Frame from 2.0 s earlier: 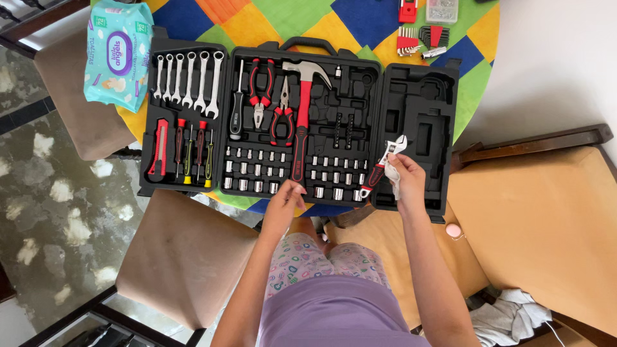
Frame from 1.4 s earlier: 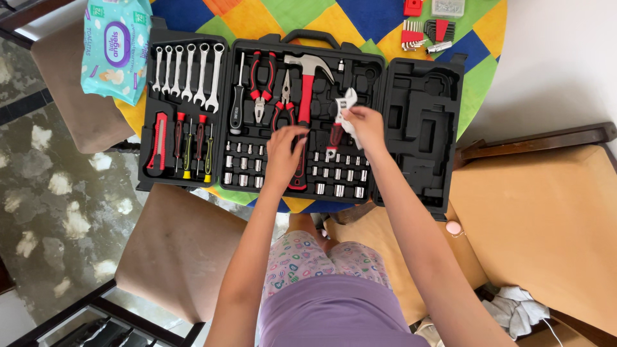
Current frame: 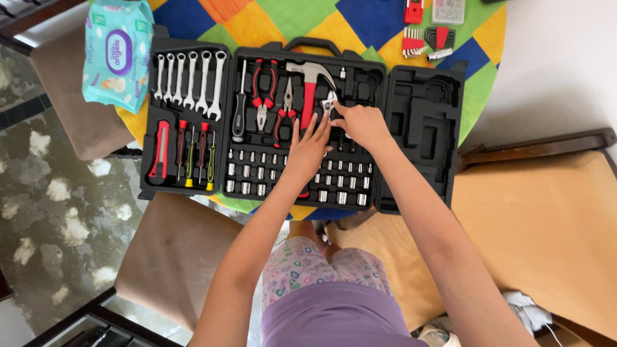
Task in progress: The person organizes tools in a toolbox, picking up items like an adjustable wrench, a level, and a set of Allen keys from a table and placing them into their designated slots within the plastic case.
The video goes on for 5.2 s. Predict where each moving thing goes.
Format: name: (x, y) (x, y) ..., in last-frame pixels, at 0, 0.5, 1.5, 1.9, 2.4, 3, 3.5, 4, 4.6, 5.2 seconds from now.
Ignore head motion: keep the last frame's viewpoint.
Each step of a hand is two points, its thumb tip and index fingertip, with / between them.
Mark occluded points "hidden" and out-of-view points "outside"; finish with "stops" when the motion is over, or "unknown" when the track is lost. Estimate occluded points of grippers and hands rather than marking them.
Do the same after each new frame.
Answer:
adjustable wrench with red and black handle: (328, 114) (330, 118) (330, 122) (329, 122) (335, 130) stops
crumpled white wipe: hidden hidden hidden (347, 135) (373, 129) (376, 185) (373, 200) (370, 201) (372, 239) (327, 235)
left hand: (329, 148)/(329, 121) (329, 145)/(326, 119) (328, 149)/(317, 110) (326, 150)/(321, 111) (328, 150)/(321, 113) (323, 151)/(331, 106) (324, 152)/(327, 97) (329, 147)/(338, 99) (347, 233)/(350, 219) (321, 234)/(320, 231)
right hand: (334, 123)/(337, 102) (336, 119)/(326, 103) (350, 120)/(334, 105) (345, 115)/(332, 104) (369, 106)/(361, 97) (379, 169)/(367, 157) (378, 186)/(366, 175) (373, 205)/(368, 182) (381, 234)/(372, 230) (416, 226)/(397, 220)

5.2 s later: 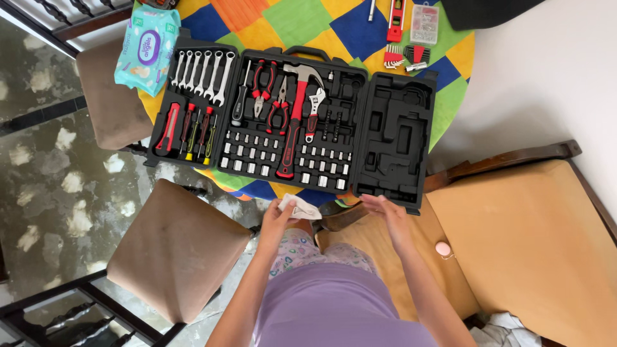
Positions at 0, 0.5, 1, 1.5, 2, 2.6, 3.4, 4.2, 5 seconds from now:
crumpled white wipe: (300, 207) (343, 160) (345, 116) (359, 102) (360, 106) (345, 151) (361, 119) (378, 75) (344, 35)
short chrome socket extension bar: outside outside outside outside (334, 55) (340, 116) (341, 70) (352, 7) (312, 8)
left hand: (293, 204)/(294, 204) (326, 138)/(326, 124) (346, 13)/(345, 8) (351, 18)/(343, 24) (325, 92)/(326, 89) (329, 145)/(326, 138) (322, 101)/(319, 98) (334, 46)/(332, 15) (313, 37)/(333, 48)
right hand: (379, 198)/(364, 194) (345, 169)/(338, 153) (354, 119)/(345, 118) (365, 107)/(361, 103) (365, 113)/(361, 102) (341, 123)/(344, 140) (360, 87)/(349, 82) (384, 33)/(379, 15) (357, 21)/(352, 20)

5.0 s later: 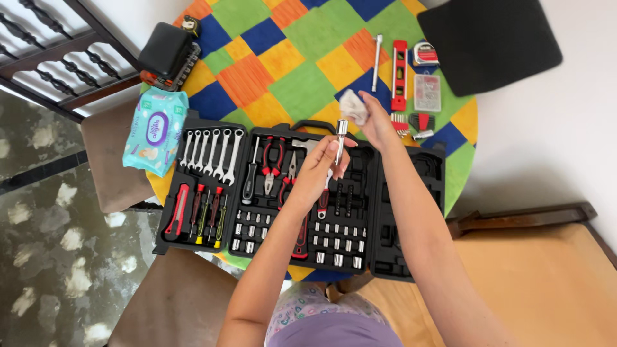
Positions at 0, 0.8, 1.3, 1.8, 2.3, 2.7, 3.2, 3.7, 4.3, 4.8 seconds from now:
crumpled white wipe: (353, 107) (321, 114) stops
short chrome socket extension bar: (340, 141) (376, 149) (375, 137) (378, 145) (378, 144) (363, 146) (362, 152) (378, 165) (357, 169) (345, 166)
left hand: (333, 140)/(351, 145) (359, 147)/(350, 129) (372, 130)/(381, 120) (363, 127)/(376, 117) (367, 134)/(381, 112) (360, 131)/(372, 121) (367, 146)/(364, 129) (321, 222)/(323, 183) (334, 181)/(332, 158) (340, 190)/(346, 152)
right hand: (365, 95)/(359, 90) (368, 157)/(373, 142) (370, 162)/(386, 141) (377, 168)/(394, 168) (386, 162)/(393, 171) (363, 169)/(375, 149) (359, 166)/(370, 142) (378, 165)/(382, 151) (357, 166)/(362, 158) (341, 167)/(349, 156)

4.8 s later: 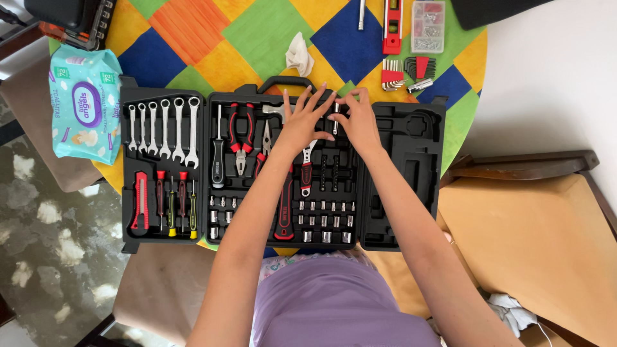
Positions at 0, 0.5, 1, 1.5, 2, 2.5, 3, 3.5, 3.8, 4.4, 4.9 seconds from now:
chrome ratchet handle: (362, 14) (362, 14) (362, 14) (362, 14) (362, 14) (362, 14) (362, 14) (362, 14) outside (415, 110) outside
left hand: (331, 143)/(335, 97) (335, 143)/(336, 97) (336, 141)/(334, 110) (335, 141)/(337, 110) (332, 138)/(335, 106) (334, 141)/(336, 106) (332, 142)/(334, 109) (333, 138)/(335, 101) (335, 138)/(336, 101) (313, 79)/(318, 61) (351, 117)/(358, 103)
right hand: (331, 118)/(340, 103) (330, 121)/(340, 105) (342, 120)/(350, 96) (336, 119)/(344, 95) (332, 124)/(343, 93) (332, 128)/(343, 95) (343, 114)/(347, 98) (348, 33)/(354, 11) (355, 37)/(364, 21) (342, 136)/(343, 115) (350, 202)/(367, 177)

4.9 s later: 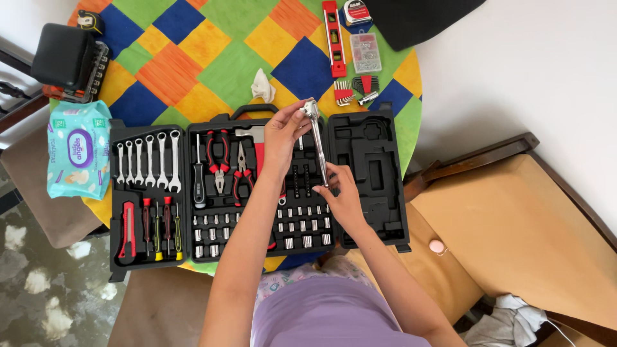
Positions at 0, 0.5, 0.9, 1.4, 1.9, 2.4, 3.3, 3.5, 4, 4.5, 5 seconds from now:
chrome ratchet handle: (318, 141) (302, 196) (307, 197) (314, 190) (320, 173) (321, 162) (317, 161) (317, 160) (313, 161) (306, 162) (309, 166)
left hand: (301, 111)/(307, 101) (298, 120)/(305, 116) (299, 125)/(309, 112) (301, 126)/(317, 122) (282, 125)/(284, 113) (299, 140)/(307, 128) (302, 138)/(311, 129) (303, 140)/(314, 131) (313, 143)/(312, 133) (319, 144)/(311, 128) (317, 137)/(318, 131)
right hand: (316, 187)/(325, 162) (315, 198)/(320, 180) (326, 199)/(318, 181) (327, 201)/(317, 186) (338, 190)/(336, 175) (328, 185)/(332, 171) (326, 188)/(326, 176) (325, 187)/(326, 174) (320, 192)/(327, 169) (319, 197)/(322, 172) (316, 199)/(329, 192)

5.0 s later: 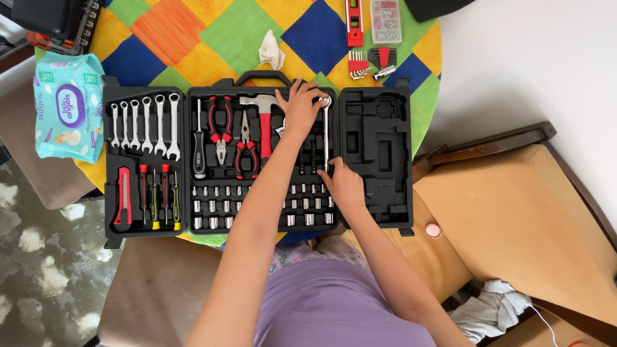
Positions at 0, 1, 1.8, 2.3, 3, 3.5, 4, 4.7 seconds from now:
left hand: (325, 105)/(326, 98) (314, 104)/(317, 104) (324, 106)/(321, 91) (328, 119)/(326, 87) (325, 120)/(325, 89) (325, 117)/(323, 88) (325, 130)/(321, 104) (315, 173)/(306, 150)
right hand: (320, 171)/(334, 164) (324, 170)/(336, 153) (330, 166)/(331, 159) (326, 167)/(336, 144) (322, 162)/(345, 149) (321, 161)/(344, 144) (321, 157)/(342, 141) (331, 174)/(343, 157)

